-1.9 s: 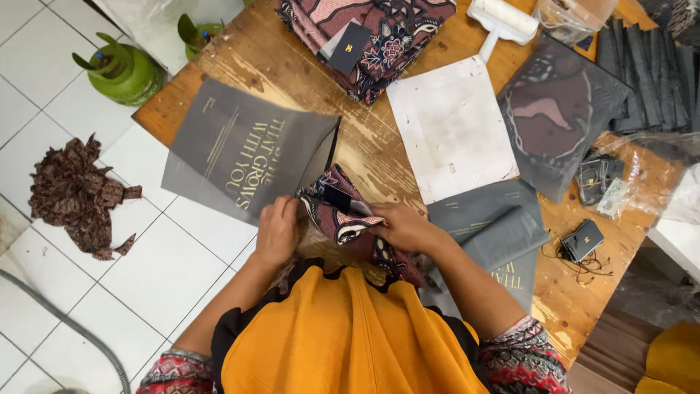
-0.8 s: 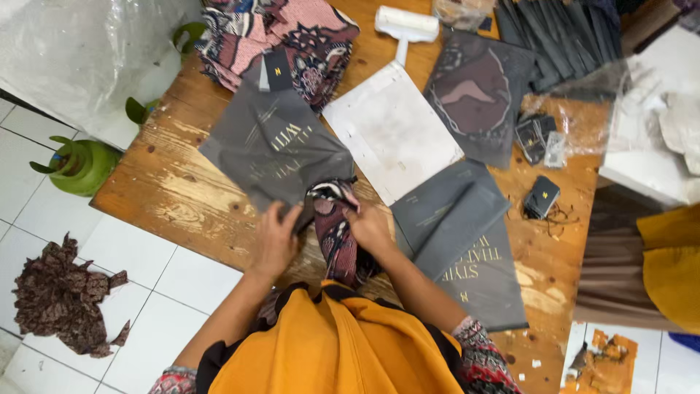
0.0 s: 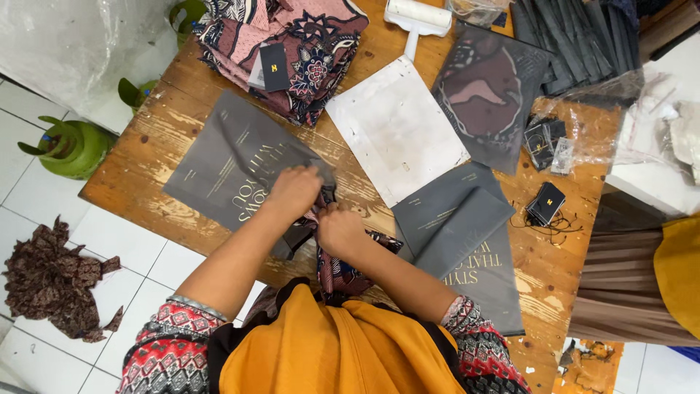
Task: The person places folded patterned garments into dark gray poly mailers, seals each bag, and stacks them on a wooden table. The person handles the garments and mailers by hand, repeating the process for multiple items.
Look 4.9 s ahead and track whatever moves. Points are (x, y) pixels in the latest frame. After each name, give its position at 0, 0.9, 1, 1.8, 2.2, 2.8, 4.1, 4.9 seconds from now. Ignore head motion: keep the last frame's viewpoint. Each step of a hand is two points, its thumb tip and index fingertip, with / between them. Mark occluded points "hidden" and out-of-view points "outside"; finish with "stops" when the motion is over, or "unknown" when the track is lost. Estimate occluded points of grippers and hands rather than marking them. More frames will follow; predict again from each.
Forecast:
folded pink patterned shirt: (341, 250) (297, 238) (292, 237) (262, 243) (269, 243) (270, 233) (257, 204) (282, 187)
gray mailer with gold lettering: (249, 170) (261, 157) (250, 163) (226, 192) (249, 198) (252, 193) (253, 199) (284, 185)
left hand: (312, 190)/(316, 187) (274, 241)/(268, 205) (273, 249)/(264, 214) (243, 277)/(215, 243) (243, 272)/(232, 267) (235, 281)/(234, 275) (277, 236)/(270, 212) (327, 193)/(332, 182)
right hand: (325, 228)/(328, 219) (298, 210)/(301, 208) (294, 210)/(299, 208) (287, 244)/(290, 233) (313, 267)/(325, 257) (335, 254)/(332, 251) (319, 213)/(312, 186) (377, 196)/(377, 195)

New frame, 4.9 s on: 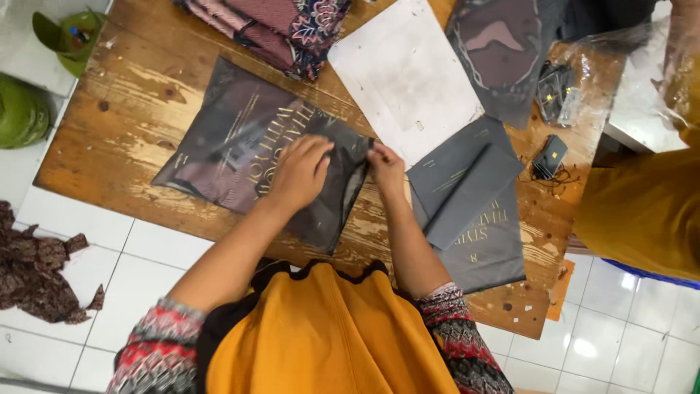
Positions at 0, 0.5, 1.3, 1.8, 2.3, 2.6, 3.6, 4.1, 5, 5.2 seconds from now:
folded pink patterned shirt: (262, 153) (262, 149) (240, 187) (272, 196) (292, 188) (290, 189) (294, 180) (245, 169) (351, 168) (485, 35)
gray mailer with gold lettering: (265, 151) (265, 146) (240, 186) (265, 194) (292, 187) (290, 188) (295, 179) (244, 169) (351, 168) (486, 36)
left hand: (323, 162)/(327, 147) (323, 245)/(316, 251) (231, 279)/(234, 295) (306, 128)/(305, 101) (246, 239)/(206, 224) (268, 231)/(241, 203) (231, 185)/(221, 185) (172, 212)/(165, 180) (285, 134)/(293, 115) outside
right hand: (370, 154)/(370, 152) (345, 232)/(346, 224) (351, 210)/(350, 205) (382, 201)/(384, 199) (355, 158)/(368, 129) (329, 179)/(330, 148) (359, 141)/(367, 128) (372, 161)/(363, 151) (443, 180)/(452, 156) (568, 119)/(580, 87)

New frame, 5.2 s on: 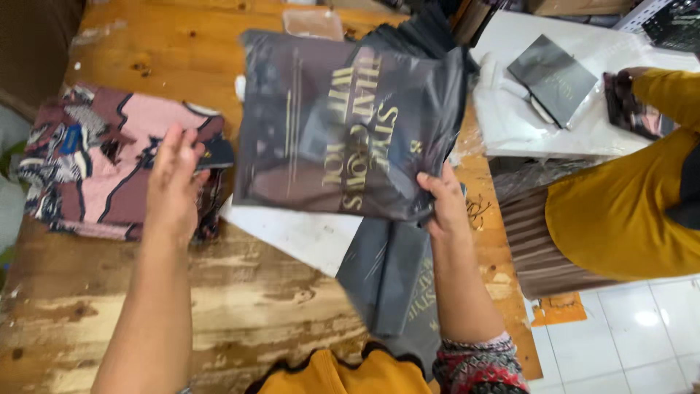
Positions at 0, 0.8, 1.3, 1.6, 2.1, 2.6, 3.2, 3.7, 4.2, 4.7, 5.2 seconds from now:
folded pink patterned shirt: (348, 126) (380, 100) (382, 127) stops
gray mailer with gold lettering: (350, 126) (381, 101) (383, 129) stops
gray mailer with gold lettering: (385, 274) (385, 274) (385, 274) (385, 274) (384, 243) (386, 250) (314, 293) (281, 314) (305, 304) (364, 292) (388, 277)
gray mailer with gold lettering: hidden hidden hidden hidden hidden hidden (363, 281) (297, 299) (300, 300) (316, 306) (331, 296)
left hand: (191, 156)/(185, 135) (355, 136)/(337, 109) (318, 176)/(306, 158) (257, 288)/(254, 276) (140, 299)/(141, 290) (106, 267)/(113, 258) (261, 296)/(270, 282) (239, 332)/(233, 335) (235, 331)/(231, 337) (313, 310)/(298, 309) (305, 292)/(302, 293)
right hand: (421, 178)/(423, 147) (373, 176)/(364, 178) (405, 154)/(409, 141) (358, 228)/(362, 209) (377, 304)/(399, 270) (391, 265)/(400, 259) (387, 307)/(373, 295) (304, 323)/(318, 300) (400, 253)/(400, 255) (427, 270)/(435, 266) (455, 261)/(460, 263)

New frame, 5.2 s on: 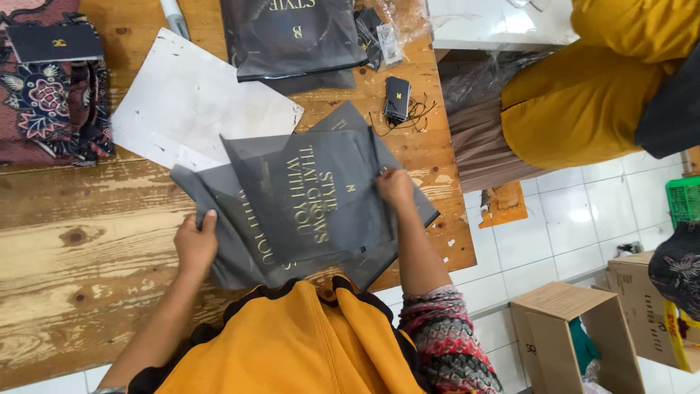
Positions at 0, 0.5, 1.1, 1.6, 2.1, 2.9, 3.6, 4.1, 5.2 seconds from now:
gray mailer with gold lettering: (312, 195) (451, 140) (208, 219) outside outside outside outside outside outside
gray mailer with gold lettering: (262, 224) (290, 150) (316, 162) stops
left hand: (217, 214)/(216, 217) (233, 157)/(235, 155) (196, 227)/(174, 212) outside outside outside outside outside outside
right hand: (379, 173)/(385, 176) (485, 151)/(491, 138) (217, 157)/(229, 146) outside outside outside outside outside outside

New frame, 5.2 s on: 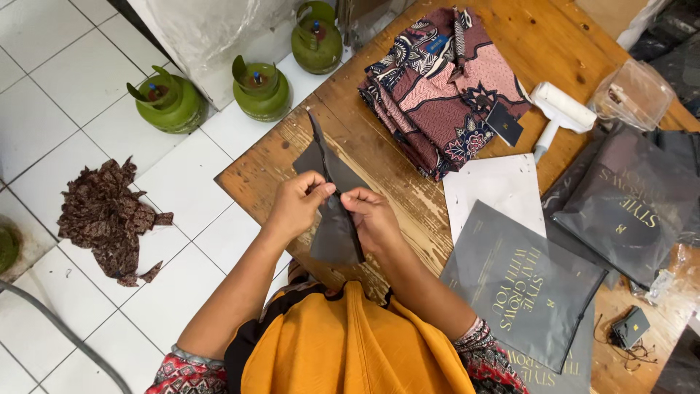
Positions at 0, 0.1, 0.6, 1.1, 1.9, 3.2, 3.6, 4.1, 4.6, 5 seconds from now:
gray mailer with gold lettering: (331, 202) (324, 188) (345, 224) (355, 197) (326, 139) (326, 189) stops
folded pink patterned shirt: (443, 92) (443, 92) (443, 92) (443, 92) (443, 92) (442, 119) (471, 231) (461, 273) (437, 272) (443, 265)
left hand: (332, 187)/(324, 193) (338, 194)/(329, 197) (351, 156)/(346, 157) (370, 108)/(366, 111) (303, 197)/(305, 191) (399, 149)/(391, 139) (430, 186)/(452, 169) (405, 274)/(385, 273) (392, 290)/(381, 292) (412, 277)/(407, 270)
right hand: (347, 194)/(344, 195) (346, 187)/(346, 179) (353, 181)/(351, 178) (387, 224)/(382, 211) (365, 170)/(361, 170) (486, 155)/(477, 151) (411, 305)/(408, 293) (470, 282)/(483, 272) (463, 266)/(476, 244) (420, 289)/(433, 274)

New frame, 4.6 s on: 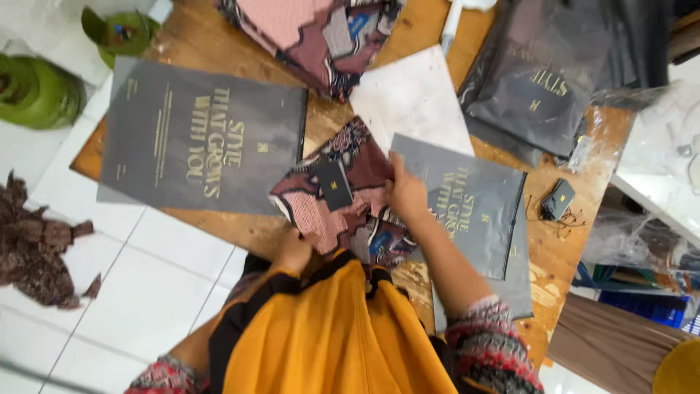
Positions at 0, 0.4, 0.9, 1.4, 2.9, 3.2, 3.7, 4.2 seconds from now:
gray mailer with gold lettering: (202, 137) (202, 137) (193, 159) (197, 154) (215, 149) (220, 148) (238, 140) (255, 132)
folded pink patterned shirt: (345, 197) (341, 189) (393, 166) (348, 143) (280, 226) (267, 235) (285, 221) (288, 205)
left hand: (317, 229)/(309, 233) (327, 210)/(323, 205) (280, 210)/(276, 210) (261, 220)/(261, 215) (252, 233)/(256, 223) (243, 214)/(220, 208) (258, 205)/(246, 197) (261, 210)/(229, 190)
right hand: (381, 185)/(389, 159) (339, 219)/(350, 201) (401, 173)/(398, 172) (383, 159)/(369, 144) (282, 201)/(293, 196) (274, 220)/(285, 208) (324, 200)/(322, 189) (344, 181)/(344, 182)

